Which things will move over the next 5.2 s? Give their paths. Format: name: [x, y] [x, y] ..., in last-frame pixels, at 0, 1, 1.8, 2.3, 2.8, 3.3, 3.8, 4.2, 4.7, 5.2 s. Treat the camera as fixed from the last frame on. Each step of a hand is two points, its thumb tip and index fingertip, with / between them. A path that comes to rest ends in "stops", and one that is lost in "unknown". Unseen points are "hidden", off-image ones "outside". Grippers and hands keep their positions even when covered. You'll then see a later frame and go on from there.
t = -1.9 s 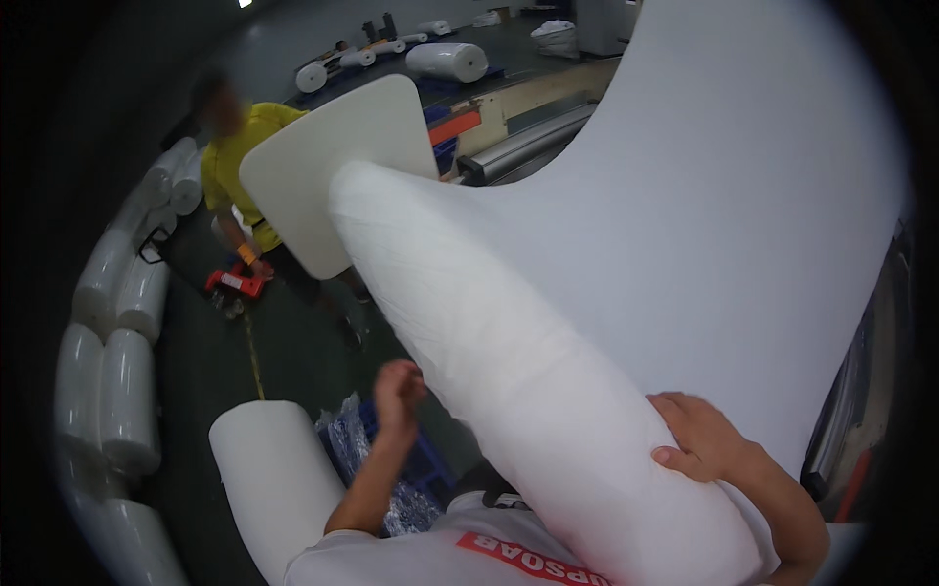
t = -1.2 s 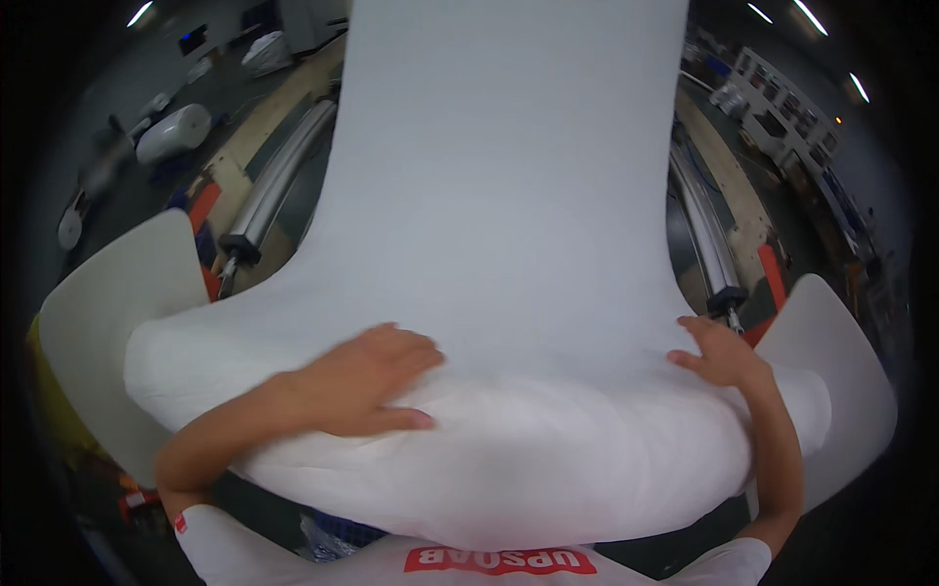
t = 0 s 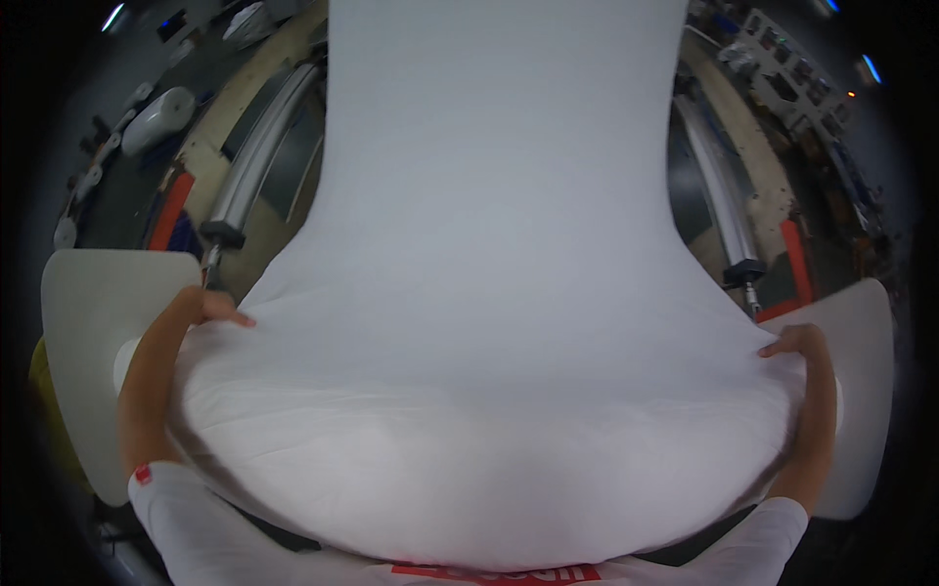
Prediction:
white fabric roll with square end plates: [484, 461] [533, 420] [504, 415] stops
white fabric sheet: [499, 264] [622, 226] [642, 313] [562, 355] [595, 474] [684, 585] outside outside outside [591, 585]
left hand: [257, 321]/[237, 312] [277, 351]/[309, 296] [372, 468]/[403, 392] [586, 517]/[626, 462] outside outside outside outside outside [549, 437]/[607, 384]
right hand: [769, 362]/[785, 350] [780, 323]/[744, 322] [729, 447]/[722, 380] [561, 502]/[551, 454] [636, 525]/[601, 509] [671, 585]/[626, 573] outside outside unknown

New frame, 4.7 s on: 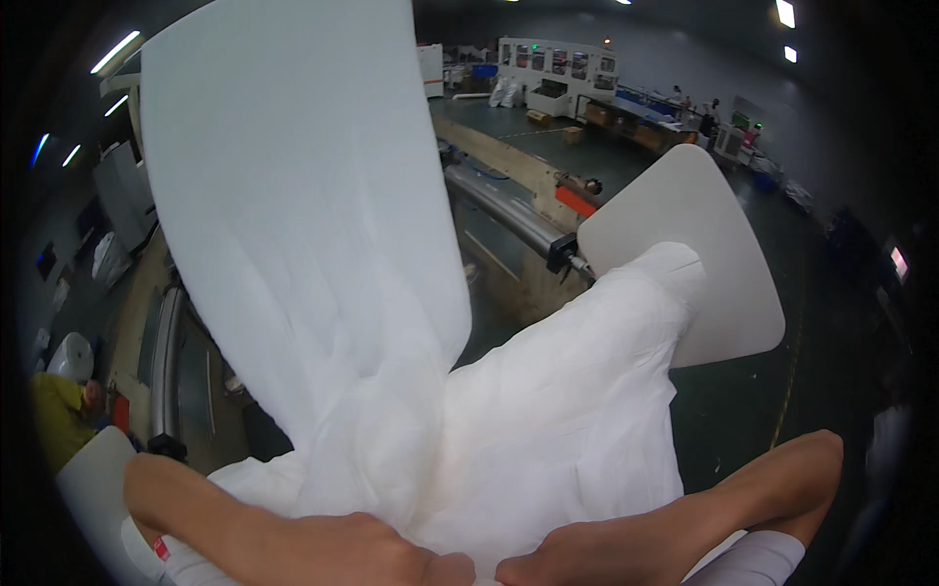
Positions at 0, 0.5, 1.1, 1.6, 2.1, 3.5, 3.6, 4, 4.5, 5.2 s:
white fabric roll with square end plates: [484, 461] [484, 461] [569, 378] [651, 333] [615, 323] [589, 386] stops
white fabric sheet: [455, 483] [522, 506] [529, 489] [529, 441] [590, 393] [629, 439] [614, 469] [619, 476] [616, 479] [612, 484]
left hand: outside [332, 384]/[336, 341] [492, 419]/[494, 349] [618, 356]/[568, 307] [571, 329]/[536, 326] [684, 428]/[673, 439] [673, 461]/[666, 471] [697, 515]/[693, 519] [693, 480]/[677, 495] [706, 542]/[702, 551]
right hand: outside [572, 540]/[571, 530] [523, 519]/[535, 511] [587, 386]/[595, 379] [596, 325]/[600, 316] [680, 482]/[679, 477] [685, 495]/[683, 490] [675, 453]/[655, 452] [672, 480]/[669, 477] [650, 432]/[636, 435]

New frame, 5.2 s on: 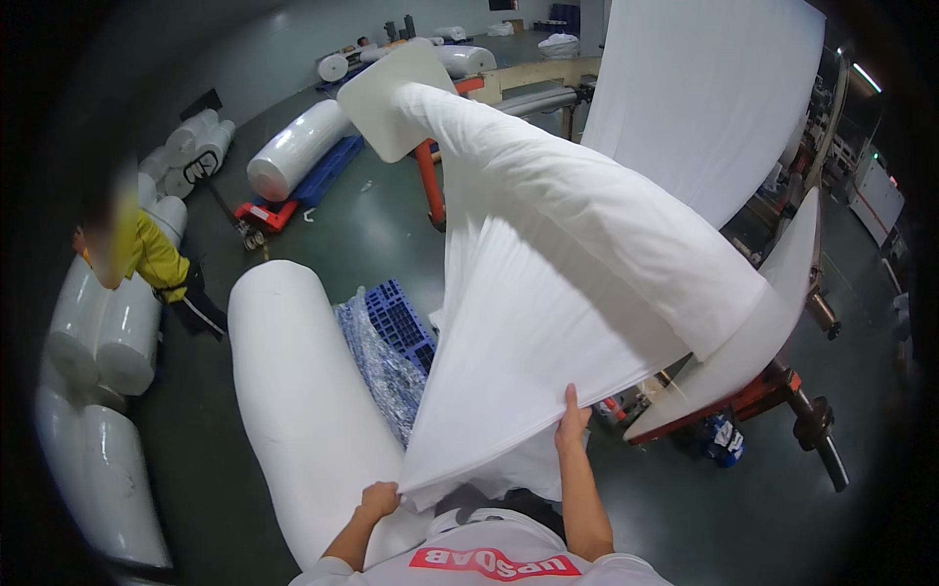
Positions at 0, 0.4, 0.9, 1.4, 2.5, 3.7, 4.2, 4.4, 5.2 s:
white fabric sheet: [514, 352] [516, 351] [501, 371] [518, 360] [520, 361] [491, 381] [503, 372] stops
left hand: [403, 496]/[395, 492] [503, 454]/[489, 431] [380, 509]/[373, 511] [486, 442]/[473, 426] [429, 472]/[425, 469] [408, 511]/[398, 491] [419, 495]/[416, 488] [403, 529]/[396, 513] [425, 525]/[423, 512]
right hand: [566, 390]/[566, 388] [443, 494]/[452, 490] [573, 406]/[576, 413] [423, 475]/[425, 460] [459, 490]/[467, 472] [520, 422]/[528, 414] [467, 493]/[476, 479] [520, 429]/[525, 423] [499, 432]/[502, 430]

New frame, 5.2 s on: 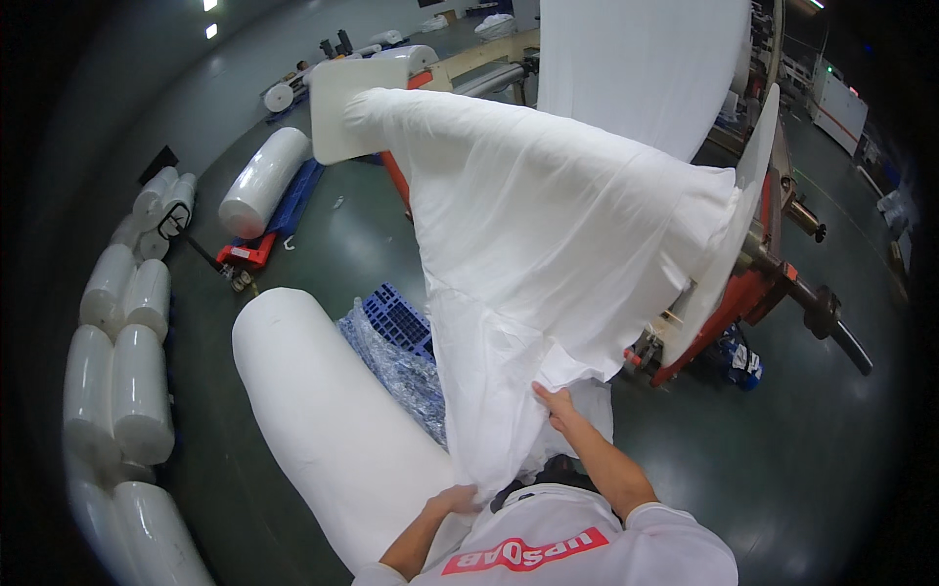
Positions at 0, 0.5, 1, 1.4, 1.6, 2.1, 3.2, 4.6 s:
white fabric sheet: [514, 337] [500, 335] [523, 345] [515, 346] [523, 351] [521, 352] [508, 367] [512, 310]
left hand: [475, 505]/[469, 493] [477, 462]/[464, 457] [470, 463]/[454, 453] [475, 449]/[472, 444] [479, 481]/[476, 474] [459, 481]/[461, 478] [418, 473]/[420, 471] [423, 472]/[414, 469]
right hand: [526, 392]/[528, 390] [488, 495]/[495, 488] [488, 426]/[493, 431] [493, 481]/[493, 475] [535, 419]/[539, 429] [482, 449]/[485, 441] [562, 402]/[578, 391] [587, 213]/[596, 216]

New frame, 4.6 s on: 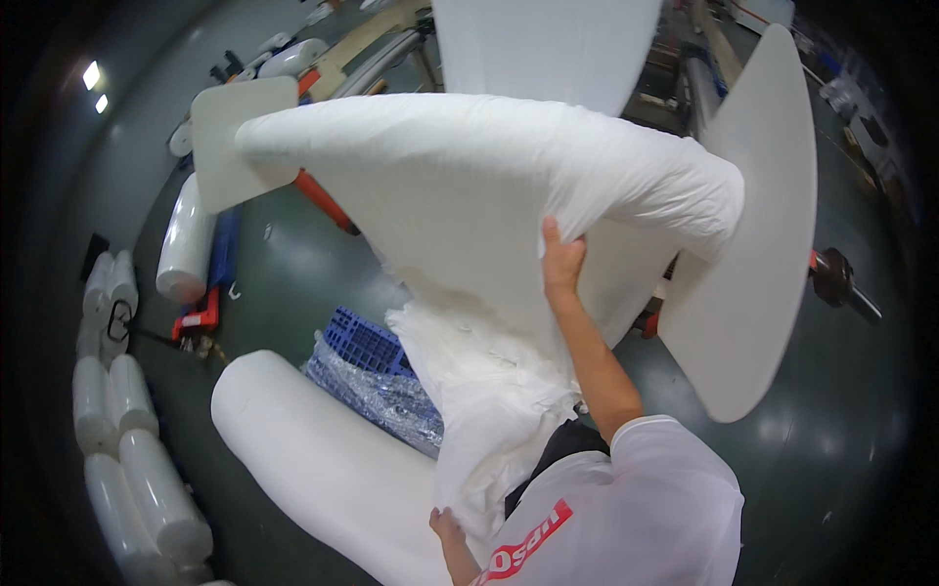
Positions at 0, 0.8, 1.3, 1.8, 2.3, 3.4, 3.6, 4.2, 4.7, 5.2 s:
white fabric roll with square end plates: [491, 146] [430, 157] [445, 139] [435, 161] [432, 158] [469, 151] [452, 144] [455, 139] [428, 147] [471, 146]
white fabric sheet: [484, 337] [453, 372] [436, 322] [409, 260] [426, 263] [447, 277] [442, 272] [448, 295] [423, 324] [382, 332]
left hand: [449, 508]/[439, 505] [424, 478]/[416, 475] [391, 472]/[389, 470] [312, 242]/[307, 242] [385, 196]/[391, 199] [443, 276]/[438, 274] [453, 239]/[443, 235] [512, 348]/[512, 338] [501, 365]/[489, 348] [445, 306]/[425, 301]
right hand: [549, 217]/[560, 213] [558, 286]/[570, 271] [513, 220]/[528, 207] [483, 237]/[493, 229] [503, 249]/[515, 247] [489, 302]/[493, 293] [483, 283]/[480, 266] [477, 343]/[494, 339] [451, 303]/[451, 312] [394, 269]/[408, 295]

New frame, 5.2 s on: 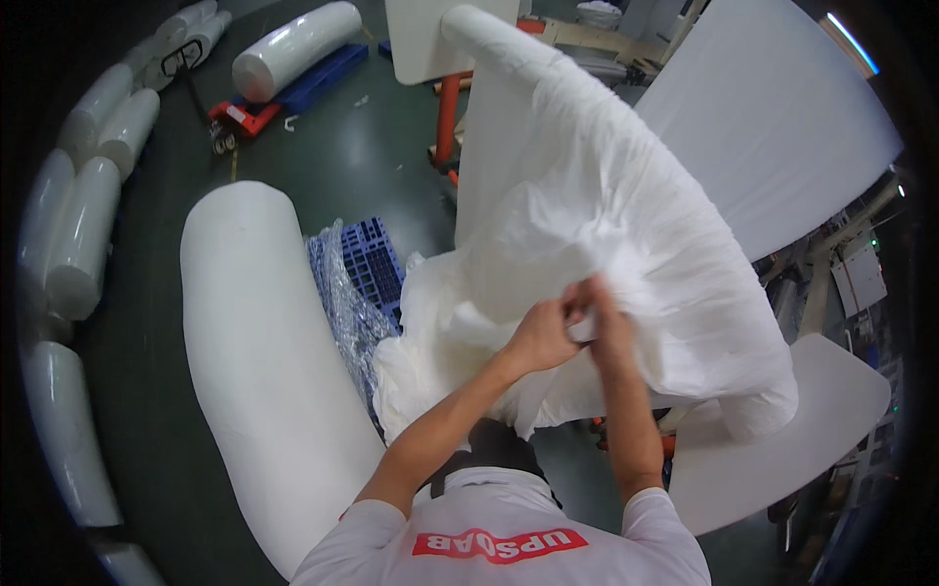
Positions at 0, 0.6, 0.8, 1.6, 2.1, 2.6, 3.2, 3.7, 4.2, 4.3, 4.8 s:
white fabric sheet: [514, 315] [482, 339] [493, 347] [525, 351] [526, 345] [519, 344] [557, 353] [521, 357] [540, 366] [524, 349] [541, 374]
left hand: [586, 341]/[570, 321] [430, 448]/[417, 443] [344, 429]/[348, 437] [410, 425]/[410, 425] [394, 414]/[394, 413] [477, 427]/[475, 422] [523, 419]/[516, 405] [387, 468]/[380, 454] [566, 476]/[565, 446] [544, 465]/[538, 448] [431, 502]/[416, 482]
right hand: [598, 282]/[580, 310] [453, 385]/[451, 390] [493, 374]/[490, 380] [682, 397]/[682, 412] [669, 373]/[655, 361] [611, 393]/[608, 397] [465, 498]/[472, 493] [670, 407]/[660, 395] [491, 468]/[495, 459] [459, 501]/[467, 482] [588, 438]/[584, 437]

